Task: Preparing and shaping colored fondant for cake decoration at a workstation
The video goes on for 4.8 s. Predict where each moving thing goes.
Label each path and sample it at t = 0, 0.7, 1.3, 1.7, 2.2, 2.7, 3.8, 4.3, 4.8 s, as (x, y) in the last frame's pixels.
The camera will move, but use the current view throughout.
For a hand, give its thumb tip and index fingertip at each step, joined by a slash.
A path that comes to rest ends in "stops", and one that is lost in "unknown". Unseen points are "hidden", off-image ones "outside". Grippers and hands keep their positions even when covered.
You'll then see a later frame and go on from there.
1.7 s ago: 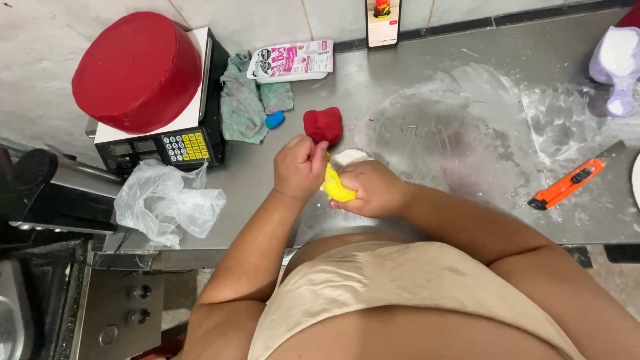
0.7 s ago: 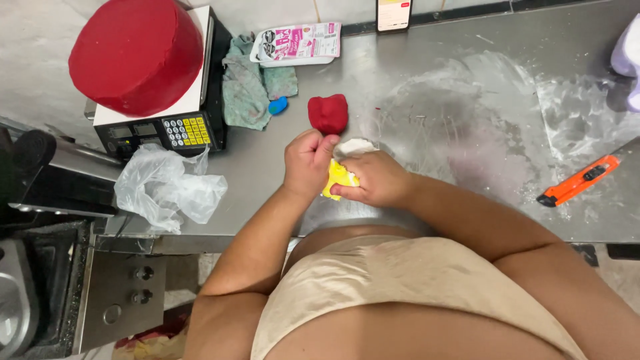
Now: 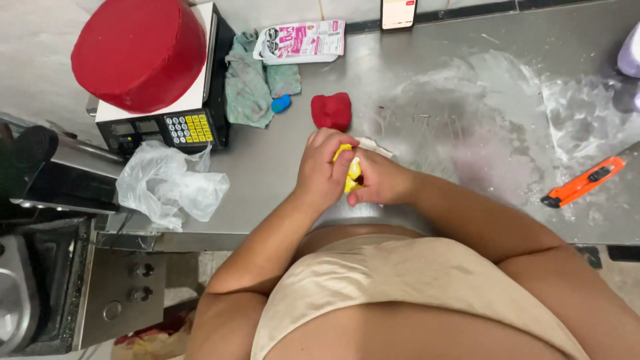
large yellow fondant lump: (350, 170) (332, 166) (335, 188) (338, 178) (336, 180) (338, 136) (337, 174) (343, 153) (326, 173)
left hand: (344, 148)/(348, 128) (295, 133)/(312, 123) (322, 135)/(313, 155) (331, 145)/(326, 127) (331, 125)/(321, 137) (289, 120)/(300, 109) (322, 123)/(312, 127) (351, 151)/(343, 131) (310, 125)/(310, 129)
right hand: (347, 199)/(334, 158) (338, 193)/(347, 164) (337, 206)/(349, 193) (339, 191)/(345, 167) (336, 188)/(349, 175) (356, 174)/(348, 127) (342, 191)/(354, 181) (343, 196)/(355, 153) (351, 219)/(361, 200)

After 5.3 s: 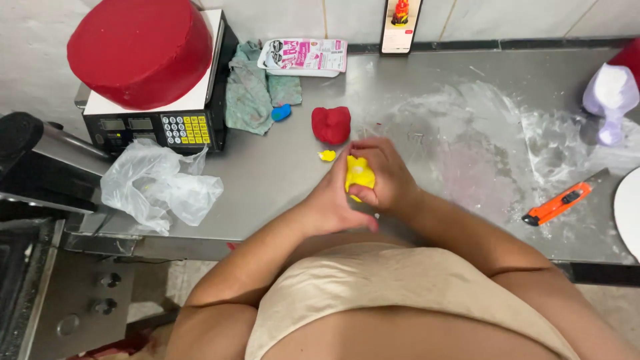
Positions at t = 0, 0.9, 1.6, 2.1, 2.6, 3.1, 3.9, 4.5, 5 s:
large yellow fondant lump: (359, 175) (366, 178) (343, 171) (275, 173) (334, 187) (323, 189) (324, 164) (297, 175) (337, 179)
left hand: (377, 223)/(357, 145) (350, 201)/(352, 181) (335, 174)/(325, 156) (272, 130)/(282, 133) (338, 147)/(332, 136) (330, 142)/(318, 152) (349, 183)/(322, 136) (282, 121)/(276, 125) (320, 166)/(340, 134)
right hand: (351, 188)/(358, 142) (407, 120)/(408, 112) (343, 178)/(351, 180) (365, 204)/(375, 207) (323, 184)/(330, 166) (325, 198)/(337, 193) (313, 170)/(314, 139) (327, 216)/(331, 201) (329, 170)/(305, 166)

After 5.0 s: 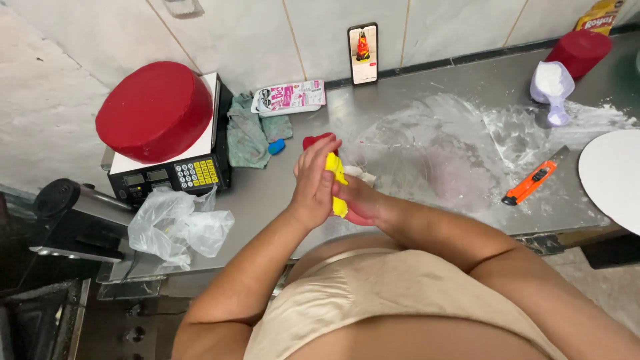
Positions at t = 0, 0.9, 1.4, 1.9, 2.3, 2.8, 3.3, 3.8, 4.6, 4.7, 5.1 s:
large yellow fondant lump: (336, 182) (271, 174) (277, 201) (262, 231) (308, 207) (316, 172) (336, 192) (335, 154) (339, 194) (335, 199) (346, 204)
small yellow fondant scrap: (319, 173) (319, 173) (304, 176) hidden hidden hidden hidden hidden hidden hidden hidden
left hand: (319, 169)/(332, 144) (272, 146)/(268, 152) (264, 180)/(270, 174) (241, 210)/(255, 206) (267, 186)/(288, 186) (299, 168)/(307, 167) (305, 155)/(315, 163) (329, 188)/(322, 162) (327, 187)/(324, 182) (318, 178)/(310, 188) (341, 196)/(332, 183)
right hand: (328, 176)/(308, 178) (345, 206)/(353, 185) (310, 187)/(309, 175) (357, 224)/(340, 212) (315, 222)/(300, 190) (308, 184)/(317, 163) (337, 193)/(345, 183) (335, 180)/(342, 152) (335, 192)/(327, 159) (339, 203)/(329, 173) (342, 169)/(325, 149)

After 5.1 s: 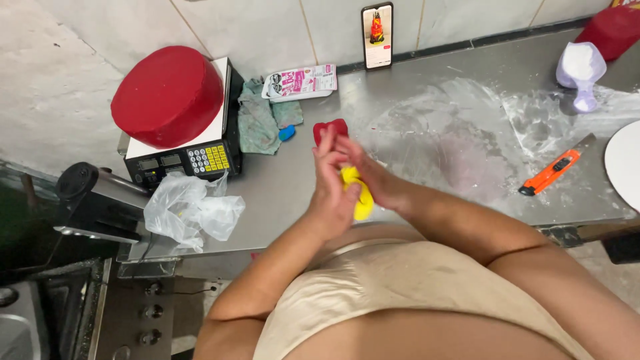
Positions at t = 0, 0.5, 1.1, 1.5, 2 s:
large yellow fondant lump: (357, 193) (353, 206) (332, 196) (312, 186) (334, 179)
left hand: (352, 185)/(344, 172) (369, 226)/(352, 176) (309, 163)/(305, 173) (311, 159)/(315, 148) (320, 167)/(327, 172)
right hand: (355, 158)/(337, 138) (353, 175)/(323, 164) (333, 188)/(329, 175) (318, 192)/(303, 163) (315, 157)/(331, 158)

